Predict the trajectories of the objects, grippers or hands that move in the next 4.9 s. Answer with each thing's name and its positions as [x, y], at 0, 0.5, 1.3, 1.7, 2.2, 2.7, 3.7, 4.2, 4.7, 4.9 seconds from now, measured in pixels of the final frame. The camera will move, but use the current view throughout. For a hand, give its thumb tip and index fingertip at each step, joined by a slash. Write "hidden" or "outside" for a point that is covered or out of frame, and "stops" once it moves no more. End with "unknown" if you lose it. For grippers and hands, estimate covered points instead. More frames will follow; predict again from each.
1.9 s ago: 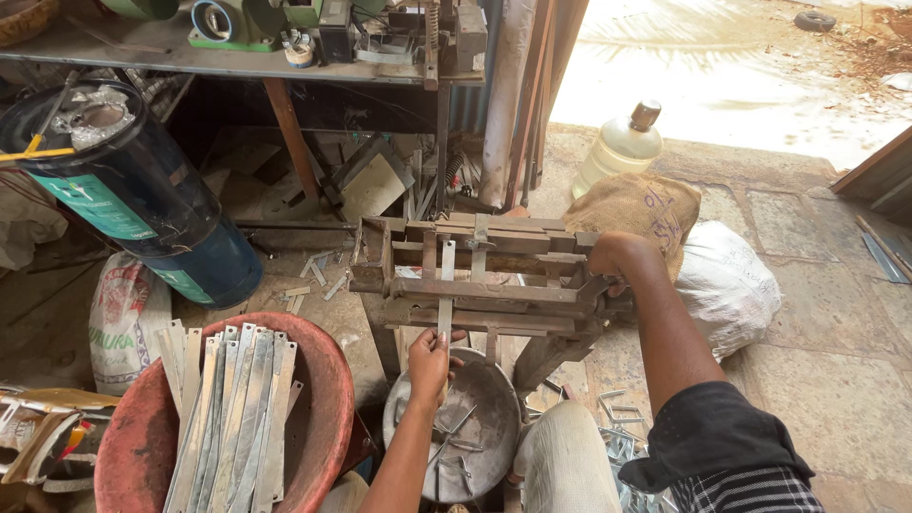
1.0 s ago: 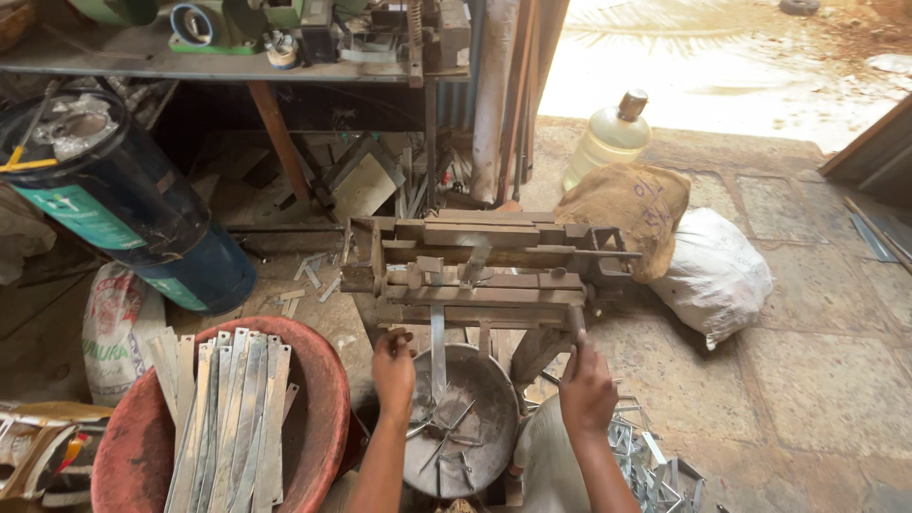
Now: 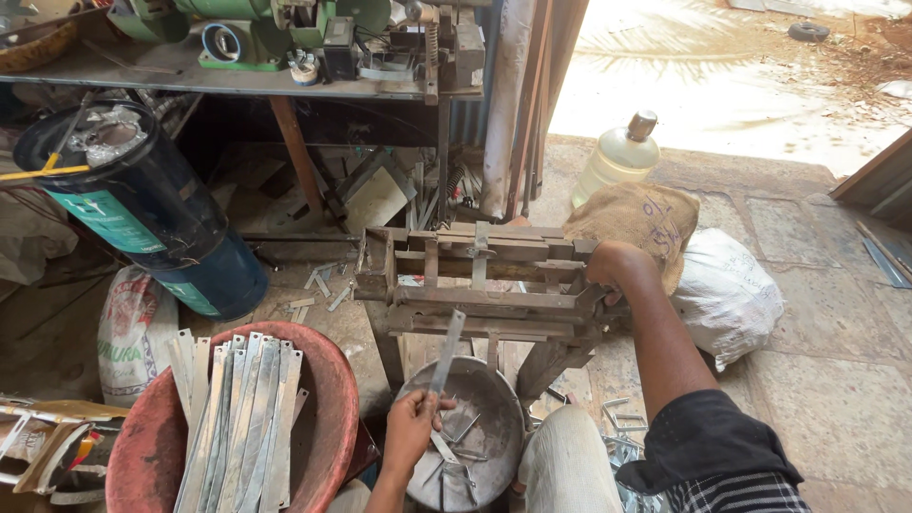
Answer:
flat metal strip with end holes: [440, 378] [445, 319] [446, 315] [446, 314] [449, 322] [458, 295] hidden hidden hidden hidden
flat metal strip with end holes: hidden hidden hidden hidden hidden hidden hidden [266, 419] [363, 381] [410, 386]
bending machine lever handle: [589, 298] [589, 299] [587, 302] [586, 302] [586, 341] [597, 284] [589, 294] stops
left hand: [434, 397]/[445, 400] [442, 327]/[454, 340] [445, 321]/[451, 336] [443, 318]/[450, 334] [415, 330]/[421, 341] [458, 317]/[459, 321] [414, 418]/[410, 417] [285, 448]/[268, 442] [362, 422]/[369, 419] [415, 406]/[422, 409]
right hand: [598, 277]/[598, 288] [596, 276]/[595, 286] [602, 280]/[603, 294] [602, 277]/[600, 284] [579, 360]/[589, 354] [623, 289]/[622, 283] [593, 279]/[595, 281] [603, 274]/[605, 284] [603, 286]/[608, 295] [598, 276]/[597, 286]

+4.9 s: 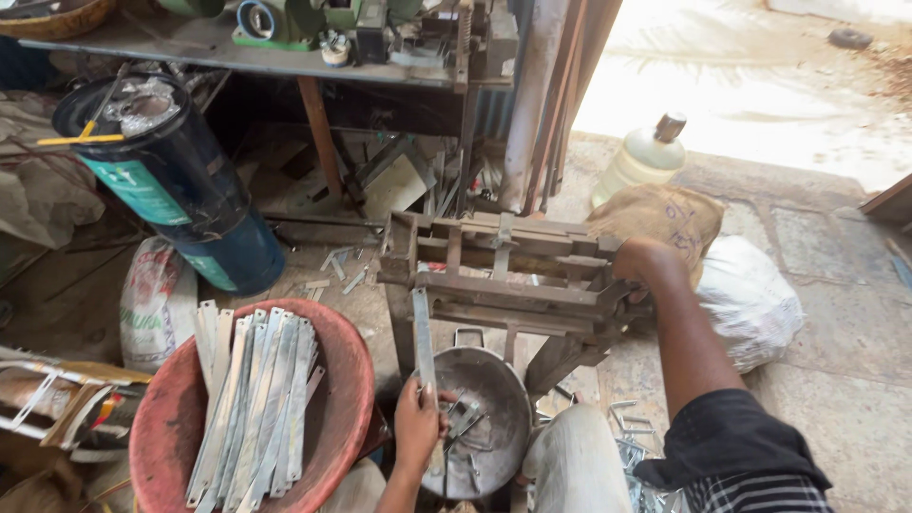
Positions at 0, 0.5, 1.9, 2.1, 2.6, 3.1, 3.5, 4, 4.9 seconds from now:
flat metal strip with end holes: [426, 368] [462, 353] [463, 309] [463, 310] [462, 338] [455, 308] [443, 369] [460, 301] [466, 301]
bending machine lever handle: [611, 295] [611, 292] [608, 298] [611, 299] [606, 333] [609, 293] stops
left hand: [430, 388]/[436, 391] [460, 364]/[466, 366] [460, 322]/[470, 328] [460, 321]/[471, 326] [423, 323]/[423, 313] [466, 317]/[452, 308] [455, 385]/[462, 388] [462, 317]/[467, 330] [468, 308]/[470, 324]
right hand: [619, 274]/[618, 283] [621, 269]/[619, 277] [625, 275]/[620, 279] [624, 285]/[627, 289] [606, 350]/[612, 338] [618, 272]/[620, 284] stops

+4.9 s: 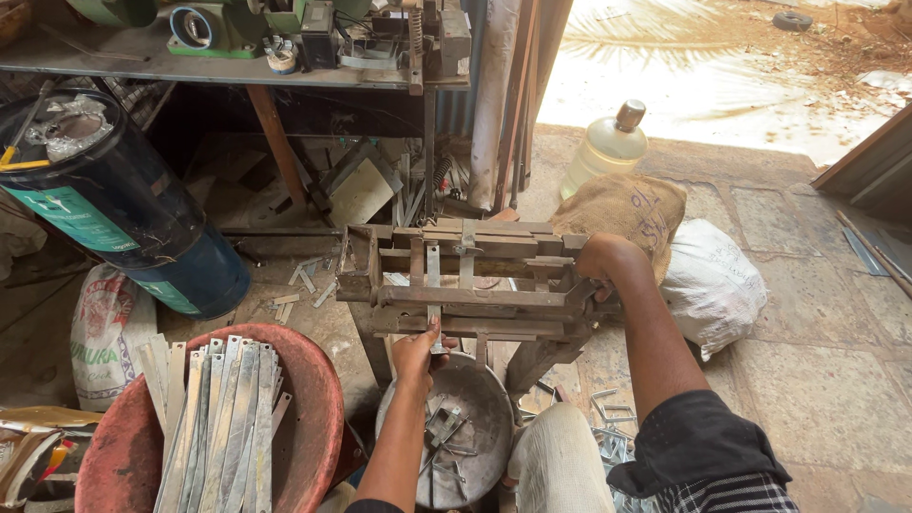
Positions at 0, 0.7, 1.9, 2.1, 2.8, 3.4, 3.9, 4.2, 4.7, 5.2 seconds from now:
flat metal strip with end holes: [435, 311] [430, 310] [434, 321] [431, 322] [454, 472] hidden hidden hidden hidden hidden
flat metal strip with end holes: hidden hidden hidden hidden hidden hidden [240, 430] [240, 434] [240, 423] [417, 377]
bending machine lever handle: [579, 294] [578, 293] [575, 333] [582, 330] [585, 286] stops
left hand: [437, 318]/[441, 335] [435, 317]/[438, 335] [416, 336]/[419, 348] [422, 327]/[417, 321] [462, 472]/[455, 470] [423, 436]/[412, 421] [273, 453]/[249, 450] [266, 456]/[239, 454] [247, 464]/[236, 461] [411, 415]/[416, 413]
right hand: [590, 269]/[590, 283] [591, 272]/[591, 286] [568, 358]/[579, 347] [574, 347]/[586, 334] [603, 282]/[603, 287] [597, 278]/[597, 283] [594, 275]/[596, 284] [590, 270]/[594, 282] stops

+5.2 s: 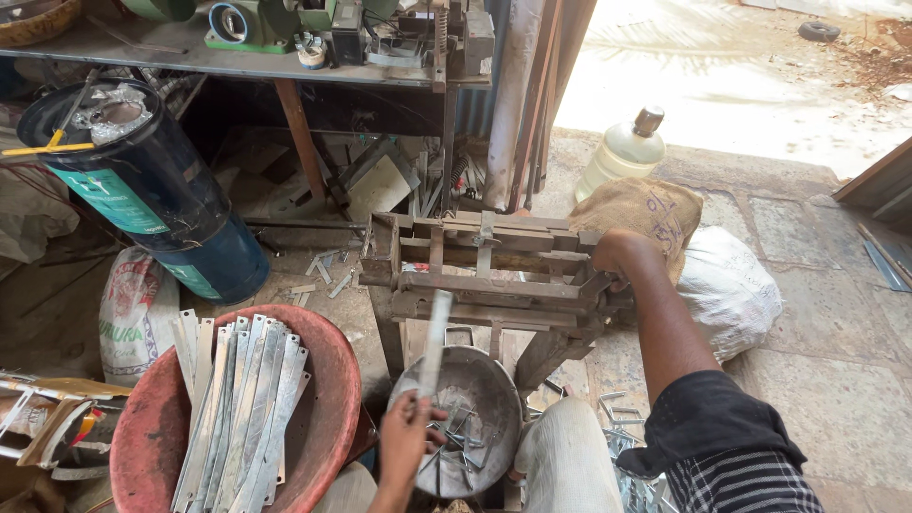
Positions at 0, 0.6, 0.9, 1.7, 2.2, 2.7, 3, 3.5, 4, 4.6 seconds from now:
flat metal strip with end holes: [430, 363] [446, 367] [449, 362] [451, 314] [451, 314] [452, 311] [449, 312] [450, 322] [451, 318] [414, 363]
bending machine lever handle: [594, 286] [594, 290] [596, 290] [594, 293] [591, 292] [594, 294] [592, 294] [607, 314] [603, 304] [596, 293]
left hand: [423, 400]/[428, 399] [446, 398]/[448, 394] [449, 389]/[455, 389] [450, 321]/[459, 330] [450, 321]/[460, 330] [451, 316]/[461, 326] [450, 317]/[458, 326] [448, 318]/[455, 327] [430, 329]/[436, 302] [423, 380]/[427, 379]
right hand: [604, 267]/[604, 279] [601, 265]/[603, 276] [602, 264]/[603, 276] [601, 269]/[604, 280] [604, 274]/[606, 283] [613, 278]/[611, 288] [606, 273]/[608, 287] [596, 316]/[608, 317] [595, 306]/[606, 304] [601, 271]/[607, 282]

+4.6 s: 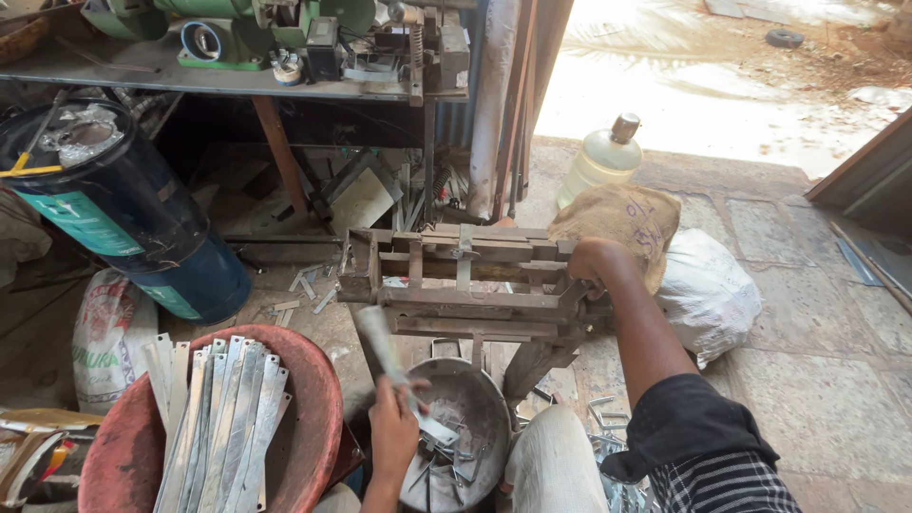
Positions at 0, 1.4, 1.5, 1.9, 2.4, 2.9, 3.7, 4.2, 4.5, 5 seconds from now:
flat metal strip with end holes: [395, 370] [431, 308] [430, 307] [430, 308] [433, 321] [434, 310] [427, 428] hidden hidden hidden
bending machine lever handle: [573, 295] [573, 291] [570, 291] [573, 294] [572, 335] [573, 289] [570, 284] [572, 289] stops
left hand: [404, 387]/[408, 386] [428, 327]/[431, 332] [425, 329]/[430, 334] [426, 328]/[431, 335] [412, 330]/[411, 324] [434, 332]/[436, 344] [449, 457]/[443, 432] [272, 426]/[243, 424] [251, 440]/[227, 430] [227, 451]/[215, 436]
right hand: [577, 273]/[583, 283] [581, 269]/[583, 283] [583, 267]/[584, 282] [583, 277]/[586, 290] [569, 357]/[578, 351] [576, 274]/[580, 280] [579, 263]/[585, 275] stops

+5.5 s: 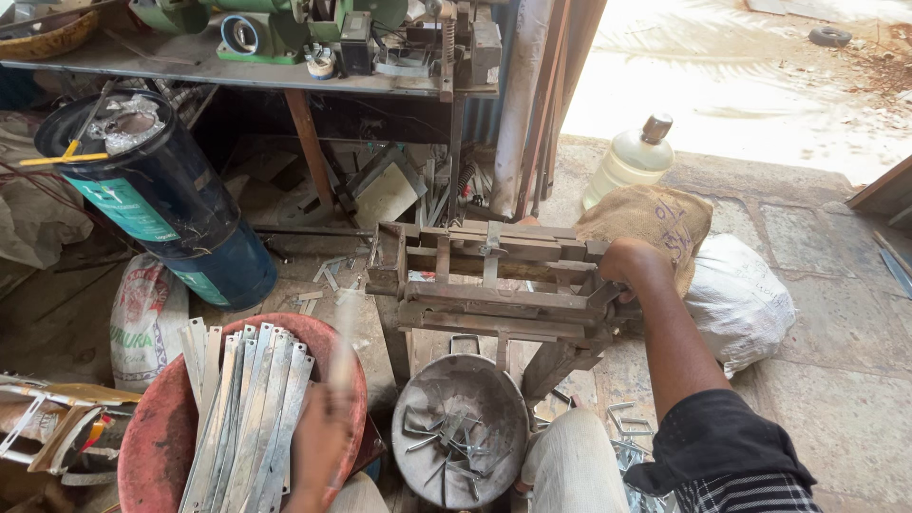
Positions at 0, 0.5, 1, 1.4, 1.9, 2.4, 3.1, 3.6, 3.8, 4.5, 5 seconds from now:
flat metal strip with end holes: [342, 356] [448, 361] [460, 319] [457, 319] [456, 318] [464, 351] [462, 320] [437, 378] [465, 380] [458, 311] [458, 312]
bending machine lever handle: [601, 296] [603, 295] [604, 296] [604, 297] [603, 297] [608, 341] [607, 301] stops
left hand: [341, 403]/[339, 392] [446, 385]/[453, 385] [458, 326]/[468, 336] [457, 328]/[467, 339] [457, 328]/[466, 337] [434, 336]/[439, 339] [483, 333]/[460, 315] [457, 397]/[458, 404] [464, 393]/[469, 409] [460, 321]/[466, 338] [457, 319]/[464, 336]
right hand: [614, 272]/[615, 282] [614, 268]/[614, 280] [613, 271]/[615, 279] [614, 272]/[616, 282] [613, 272]/[615, 282] [607, 361]/[615, 366] [612, 277]/[615, 291] stops

